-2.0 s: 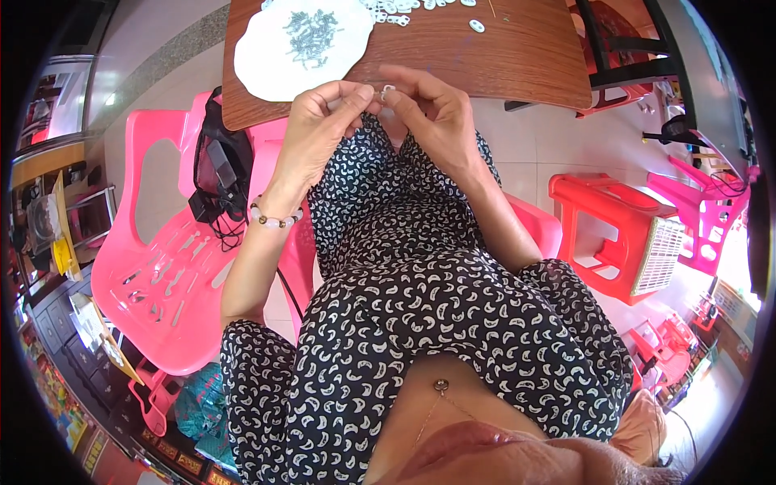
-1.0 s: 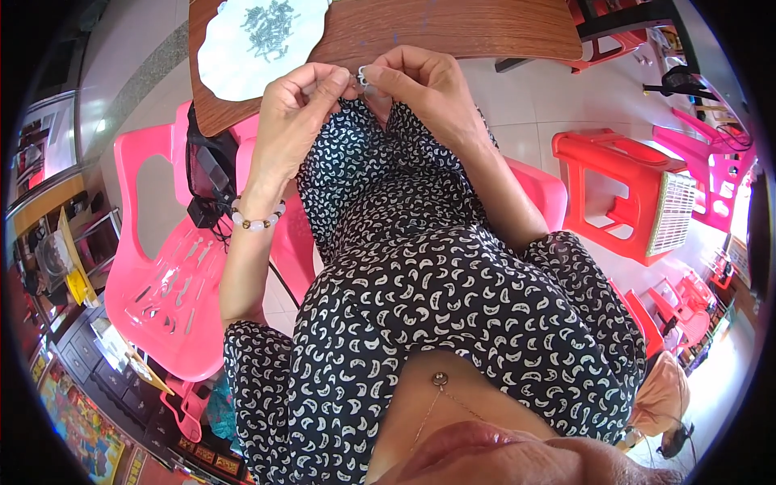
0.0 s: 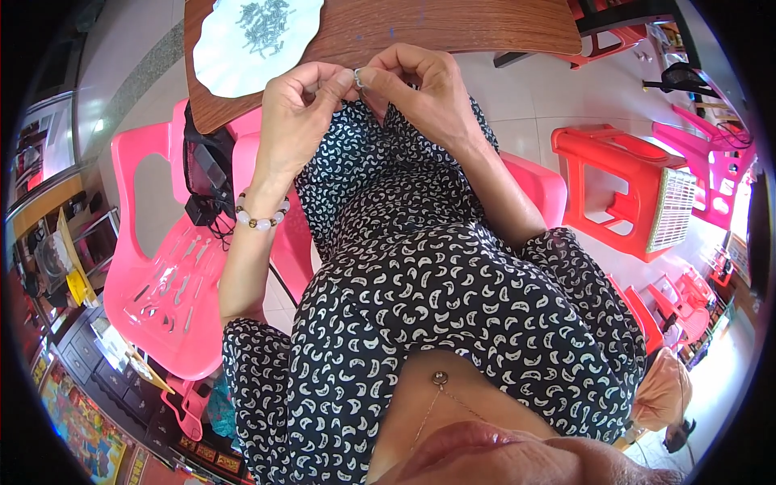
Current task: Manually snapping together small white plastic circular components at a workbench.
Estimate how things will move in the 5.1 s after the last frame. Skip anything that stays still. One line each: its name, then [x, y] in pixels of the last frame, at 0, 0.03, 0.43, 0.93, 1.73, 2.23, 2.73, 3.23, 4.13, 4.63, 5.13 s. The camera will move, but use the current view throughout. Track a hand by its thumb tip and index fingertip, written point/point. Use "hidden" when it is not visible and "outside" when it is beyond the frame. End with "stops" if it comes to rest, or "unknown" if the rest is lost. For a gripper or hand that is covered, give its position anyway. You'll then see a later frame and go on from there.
small white plastic cord-lock insert: [358, 78] [359, 78] [359, 80] [364, 71] [366, 71] [431, 37] [432, 39] [426, 42] [424, 44] [425, 39] [405, 52]
white two-hole cord-lock shell: hidden hidden hidden hidden hidden hidden outside outside outside [391, 15] [373, 50]
tiny metal spring: hidden hidden hidden [355, 71] [359, 71] [419, 36] [420, 37] [415, 40] [412, 42] [415, 36] [393, 50]
left hand: [350, 76]/[355, 80] [351, 76]/[356, 80] [352, 81]/[356, 83] [339, 66]/[356, 79] [355, 69]/[363, 73] outside outside outside outside [385, 9]/[392, 8] [357, 44]/[375, 43]
right hand: [369, 75]/[372, 81] [370, 75]/[373, 81] [366, 78]/[372, 84] [370, 69]/[371, 76] [374, 67]/[376, 76] [440, 36]/[435, 48] [442, 39]/[436, 49] [435, 41]/[431, 52] [431, 43]/[428, 53] [433, 39]/[430, 51] [413, 49]/[412, 61]

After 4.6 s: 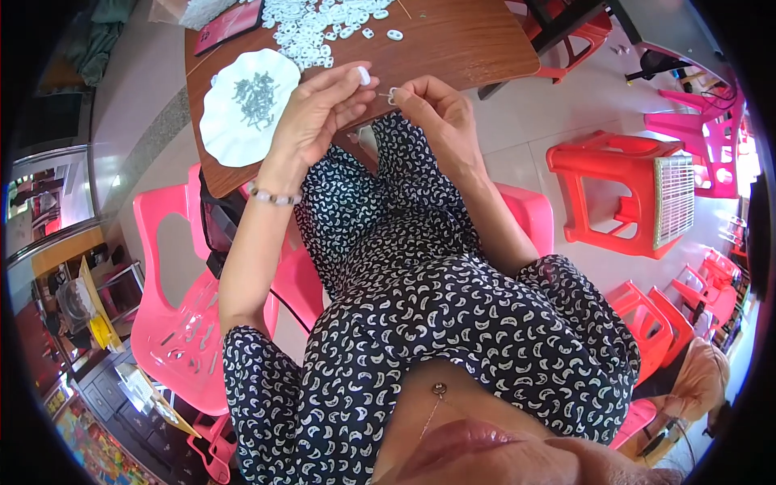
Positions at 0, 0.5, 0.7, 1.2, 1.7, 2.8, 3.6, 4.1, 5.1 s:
small white plastic cord-lock insert: [393, 96] [376, 112] [377, 113] [376, 116] [371, 127] [393, 141] hidden hidden hidden
white two-hole cord-lock shell: [363, 76] [351, 113] [353, 113] [357, 116] [364, 126] [381, 140] [388, 143] [393, 141] [386, 119]
tiny metal spring: [383, 95] [366, 112] [368, 113] [368, 116] hidden hidden hidden hidden hidden
left hand: [355, 73]/[364, 68] [336, 110]/[353, 105] [337, 112]/[352, 107] [342, 116]/[355, 109] [351, 123]/[362, 116] [364, 132]/[381, 149] [371, 142]/[385, 149] [374, 142]/[389, 143] [366, 115]/[389, 129]
right hand: [399, 95]/[399, 105] [382, 108]/[385, 118] [383, 110]/[387, 120] [382, 115]/[387, 122] [377, 128]/[384, 133] [393, 148]/[369, 128] [390, 153]/[358, 129] [388, 150]/[362, 130] [406, 116]/[363, 101]

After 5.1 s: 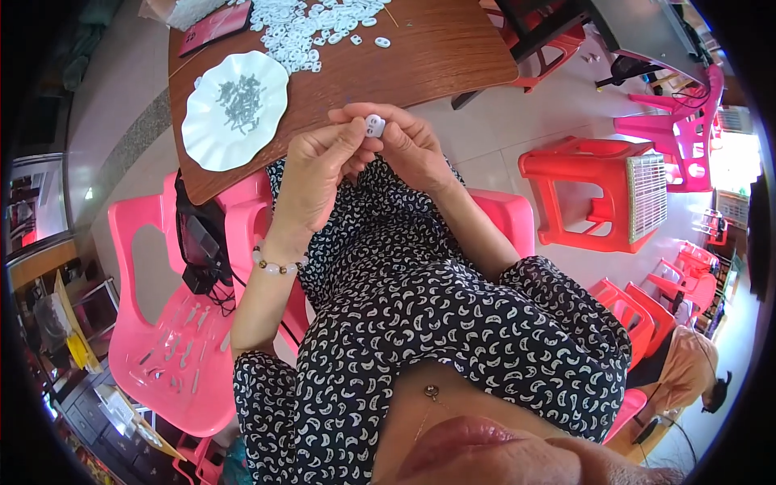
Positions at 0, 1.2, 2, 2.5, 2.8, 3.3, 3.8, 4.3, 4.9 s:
white two-hole cord-lock shell: [375, 126] [365, 124] [362, 126] [359, 127] [356, 128] [357, 127] [377, 92] [366, 85] [361, 46]
white scalloped plate of springs: [235, 109] [235, 109] [235, 109] [235, 109] [235, 109] [235, 109] [240, 110] [240, 145] [244, 147]
left hand: [356, 122]/[376, 135] [350, 124]/[370, 130] [346, 127]/[362, 132] [342, 126]/[358, 135] [339, 124]/[357, 136] [341, 127]/[357, 136] [198, 141]/[182, 148] [195, 184]/[193, 182] [201, 191]/[197, 187]
right hand: [394, 123]/[352, 108] [383, 118]/[345, 111] [376, 123]/[339, 117] [373, 124]/[340, 118] [370, 127]/[340, 119] [366, 123]/[338, 119] [388, 88]/[362, 82] [378, 79]/[352, 78] [368, 40]/[347, 42]

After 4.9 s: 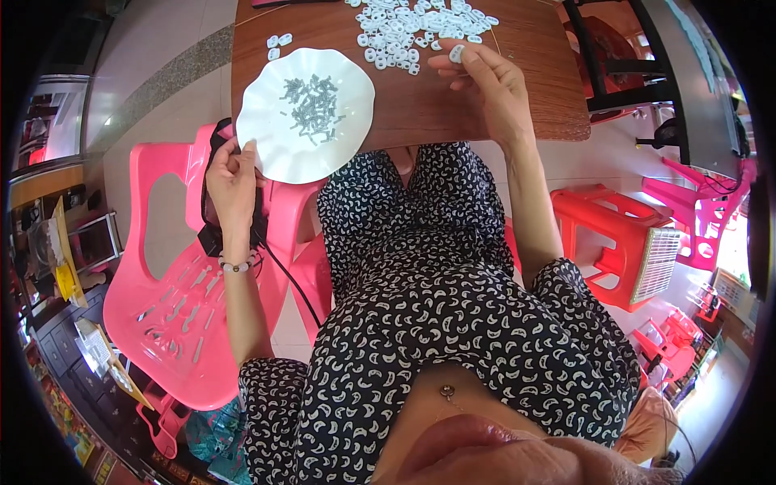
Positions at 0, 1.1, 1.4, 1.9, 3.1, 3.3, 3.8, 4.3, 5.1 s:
white scalloped plate of springs: [306, 114] [314, 90] [309, 94] [303, 92] [316, 84] stops
small white plastic cord-lock insert: hidden hidden hidden hidden hidden hidden hidden [453, 60] [436, 68]
left hand: [252, 144]/[245, 139] [260, 122]/[256, 121] [254, 126]/[252, 122] [248, 128]/[249, 123] [259, 129]/[244, 116] [263, 127]/[250, 112] [341, 105]/[333, 95] [338, 99]/[332, 99] [339, 98]/[334, 96]
right hand: [467, 52]/[444, 46] outside outside [374, 63]/[359, 37] [482, 34]/[477, 29] [479, 56]/[476, 49] [452, 58]/[454, 52] [455, 67]/[459, 61] [444, 74]/[442, 65]

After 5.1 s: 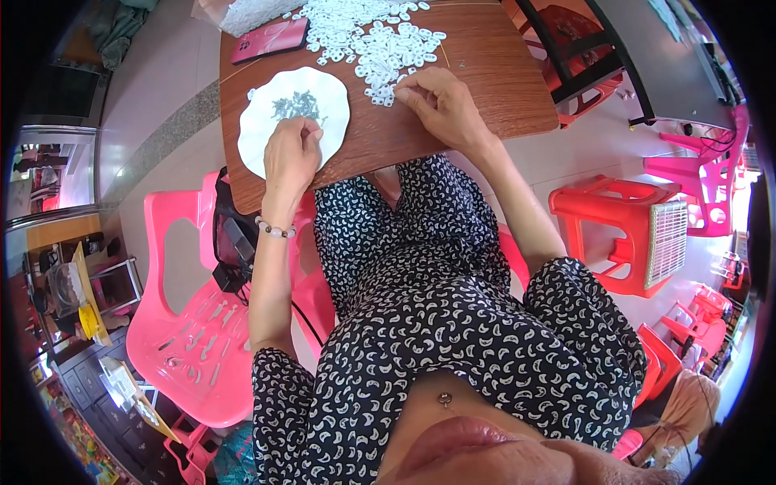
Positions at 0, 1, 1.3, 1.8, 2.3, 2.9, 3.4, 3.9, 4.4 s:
small white plastic cord-lock insert: [395, 89] hidden hidden [382, 146] [391, 147] [386, 159] stops
left hand: [316, 133]/[312, 132] [351, 142]/[360, 152] [354, 149]/[362, 154] [367, 149]/[374, 151] [373, 151]/[378, 154] [377, 157]/[380, 163] stops
right hand: [404, 94]/[401, 85] [366, 148]/[367, 141] [377, 150]/[370, 140] [386, 152]/[386, 147] [398, 146]/[400, 148] [393, 156]/[398, 157] stops

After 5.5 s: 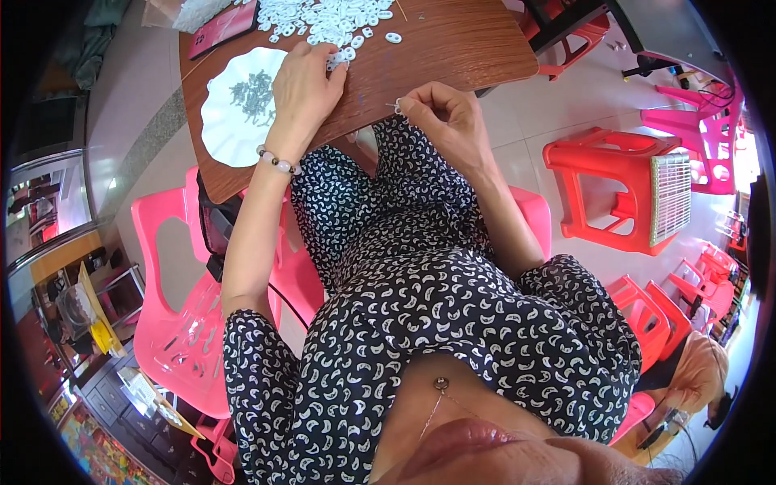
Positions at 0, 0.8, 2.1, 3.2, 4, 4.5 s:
small white plastic cord-lock insert: [399, 107] [385, 100] [378, 110] [374, 121] [385, 124] [390, 127]
white two-hole cord-lock shell: [336, 59] [348, 88] [358, 108] [366, 117] [374, 123] [380, 126]
tiny metal spring: [389, 105] [375, 97] [369, 109] hidden hidden hidden
left hand: [342, 62]/[332, 52] [338, 80]/[353, 85] [348, 101]/[360, 105] [353, 110]/[367, 115] [358, 119]/[375, 125] [361, 126]/[379, 132]
right hand: [405, 104]/[409, 109] [391, 96]/[395, 102] [383, 107]/[389, 112] [379, 118]/[379, 118] [387, 121]/[357, 106] [388, 128]/[356, 114]

